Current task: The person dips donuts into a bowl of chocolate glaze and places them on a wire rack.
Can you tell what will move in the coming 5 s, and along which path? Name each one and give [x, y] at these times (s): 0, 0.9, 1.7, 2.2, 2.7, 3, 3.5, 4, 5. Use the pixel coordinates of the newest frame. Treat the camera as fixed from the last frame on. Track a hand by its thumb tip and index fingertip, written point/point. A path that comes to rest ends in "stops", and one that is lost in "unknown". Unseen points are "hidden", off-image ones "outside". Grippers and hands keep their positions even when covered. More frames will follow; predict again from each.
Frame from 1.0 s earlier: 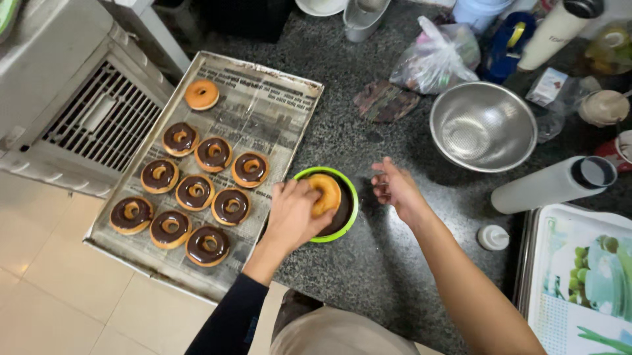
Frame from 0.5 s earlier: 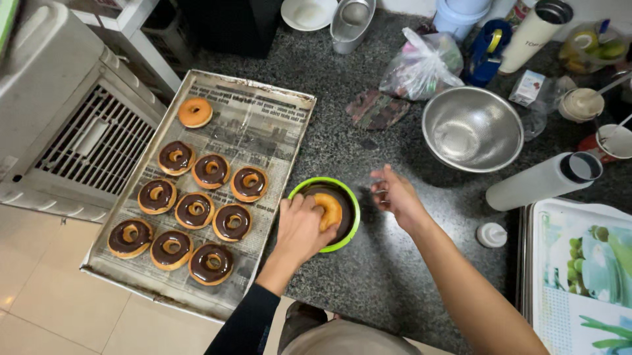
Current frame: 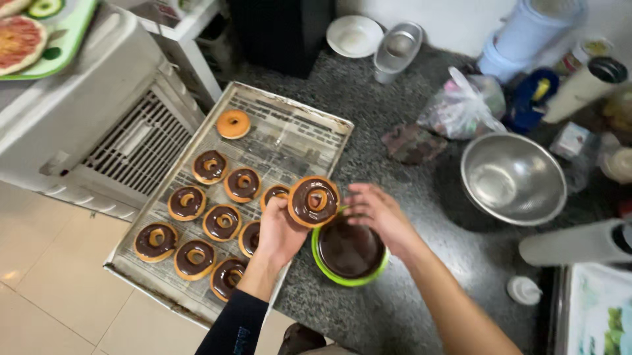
chocolate-glazed ring donut: [314, 201] [287, 159] stops
golden ring donut: [233, 124] [233, 124] [237, 118] [277, 107] [346, 196] [362, 222] [353, 242] [356, 246] [360, 247]
left hand: [287, 199]/[310, 190] [273, 132]/[270, 143] [233, 109]/[212, 106] [278, 111]/[263, 81] [352, 230]/[338, 197] [380, 256]/[359, 227] [364, 272]/[352, 248] [361, 269]/[353, 252] [361, 267]/[353, 253]
right hand: [364, 191]/[352, 189] [305, 156]/[300, 160] [292, 116]/[287, 116] [295, 102]/[283, 100] [371, 177]/[339, 190] [387, 206]/[355, 214] [410, 207]/[398, 212] [407, 213]/[396, 219] [407, 213]/[397, 220]

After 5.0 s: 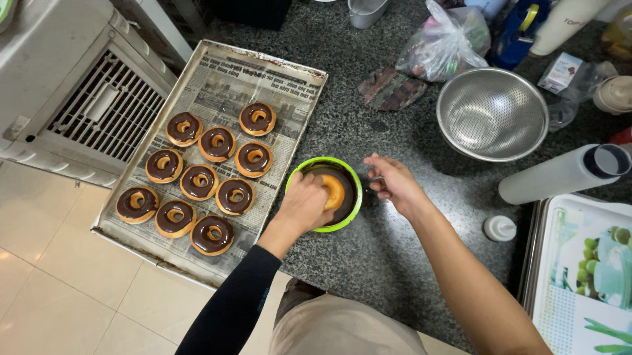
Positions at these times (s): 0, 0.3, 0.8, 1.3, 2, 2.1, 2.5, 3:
golden ring donut: [328, 192] [328, 176] [325, 183] [302, 163] [195, 66] [192, 58] [204, 76] [189, 67]
left hand: [330, 211]/[322, 199] [334, 198]/[324, 179] [337, 203]/[326, 186] [286, 158]/[301, 159] [184, 79]/[193, 75] [177, 65]/[188, 65] [196, 65]/[199, 78] [184, 49]/[189, 47]
right hand: [374, 154]/[366, 163] [379, 152]/[369, 158] [382, 151]/[372, 158] [375, 139]/[367, 139] [230, 67]/[222, 57] [226, 59]/[220, 53] [234, 74]/[234, 81] [277, 68]/[275, 68]

